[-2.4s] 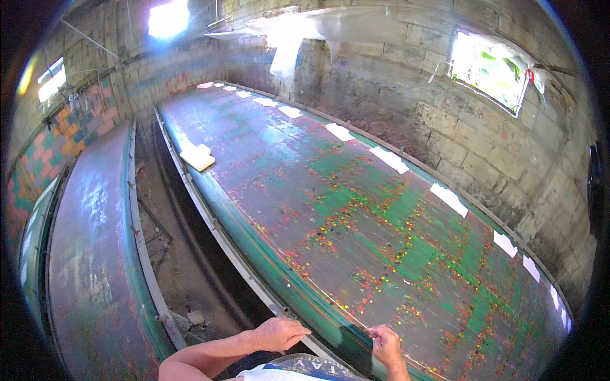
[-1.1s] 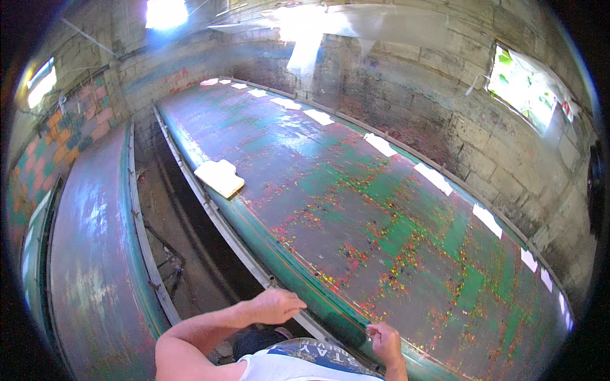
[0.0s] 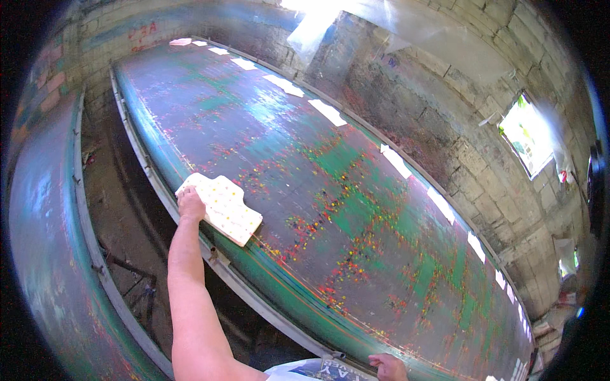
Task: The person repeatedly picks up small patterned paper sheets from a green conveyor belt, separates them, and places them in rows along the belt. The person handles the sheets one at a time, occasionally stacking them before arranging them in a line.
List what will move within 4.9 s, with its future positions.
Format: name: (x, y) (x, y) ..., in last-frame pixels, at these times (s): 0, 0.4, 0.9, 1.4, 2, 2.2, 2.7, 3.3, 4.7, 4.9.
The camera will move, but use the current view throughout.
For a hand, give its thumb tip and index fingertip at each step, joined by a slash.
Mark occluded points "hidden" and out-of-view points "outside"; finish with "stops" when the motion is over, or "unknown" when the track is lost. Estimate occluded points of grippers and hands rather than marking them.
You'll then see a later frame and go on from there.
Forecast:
stack of cream patterned sheets: (221, 208) (217, 211) (222, 204) (371, 290) outside outside (477, 374) outside outside outside
left hand: (199, 202)/(191, 189) (183, 191)/(179, 188) (205, 178)/(200, 177) (343, 268)/(346, 255) outside outside/(467, 380) (456, 361)/(445, 363) (466, 374)/(463, 370) (484, 380)/(480, 379) (485, 379)/(482, 380)
right hand: (382, 365)/(372, 357) (368, 364)/(360, 359) (368, 368)/(361, 360) (390, 380)/(389, 373) outside/(460, 373) outside/(450, 379) (477, 371)/(479, 364) outside/(480, 378) outside outside

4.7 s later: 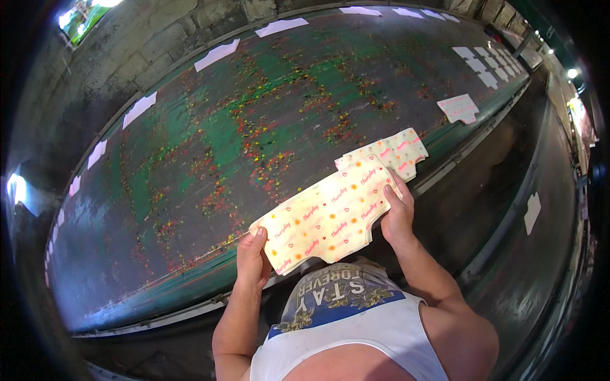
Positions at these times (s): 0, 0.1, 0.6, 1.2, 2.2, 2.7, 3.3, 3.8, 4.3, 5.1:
stack of cream patterned sheets: (324, 215) (331, 215) (360, 188) (448, 141) (483, 137) (462, 98) (437, 109) (439, 108) (465, 67) (452, 73)
thin stack of patterned sheets: (532, 212) (532, 212) (532, 212) (532, 212) (532, 212) (526, 232) (528, 226) (546, 175) (516, 118) (503, 103)
left hand: (260, 231)/(271, 223) (264, 224)/(278, 219) (308, 194)/(310, 188) (423, 149)/(417, 143) (470, 115)/(467, 111) (445, 79)/(438, 75) (423, 97)/(415, 92) (421, 95)/(415, 92) (463, 55)/(462, 54) (481, 114)/(479, 93)
right hand: (385, 187)/(384, 170) (393, 186)/(392, 170) (411, 168)/(407, 149) (478, 135)/(475, 126) (511, 166)/(509, 162) (525, 242)/(526, 253) (526, 241)/(524, 247) (555, 172)/(557, 174) (526, 117)/(526, 115) (507, 107)/(505, 105)

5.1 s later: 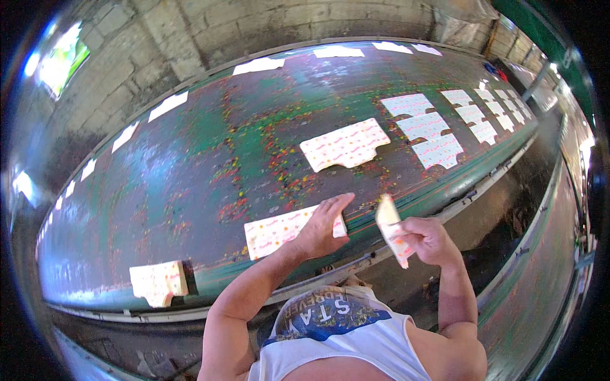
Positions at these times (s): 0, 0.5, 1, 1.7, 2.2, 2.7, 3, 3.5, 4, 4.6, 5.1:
thick stack of cream patterned sheets: (158, 283) (158, 283) (158, 283) (158, 283) (158, 283) (170, 272) (172, 271) (151, 279) (186, 284) (294, 222) (296, 227)
thin stack of patterned sheets: (393, 230) (291, 249) (292, 233) (302, 226) (302, 226) (302, 226) (302, 226) (302, 226) (302, 226) hidden hidden
left hand: (342, 238)/(348, 199) (250, 259)/(247, 252) (253, 238)/(252, 233) (269, 235)/(250, 215) (267, 240)/(251, 218) (145, 279)/(141, 290) (146, 273)/(147, 280) (131, 272)/(123, 270) (175, 265)/(155, 247) (240, 220)/(231, 216) (251, 235)/(241, 228)
right hand: (403, 238)/(397, 233) (347, 225)/(339, 223) (334, 225)/(330, 208) (348, 212)/(347, 205) (359, 213)/(356, 208) (314, 246)/(309, 242) (290, 276)/(284, 274) (287, 287)/(281, 284) (305, 242)/(284, 247) (335, 202)/(333, 195) (335, 204)/(334, 198)

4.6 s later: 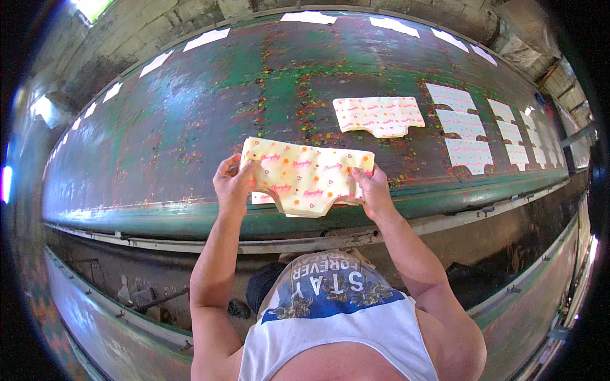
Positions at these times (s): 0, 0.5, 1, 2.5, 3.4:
left hand: (251, 161)/(243, 156) (258, 180)/(251, 171) (288, 179)/(275, 151) (414, 194)/(421, 171) (419, 175)/(413, 158)
right hand: (353, 168)/(353, 161) (352, 172)/(352, 165) (379, 186)/(381, 176) (465, 199)/(461, 192) (464, 99)/(463, 99)

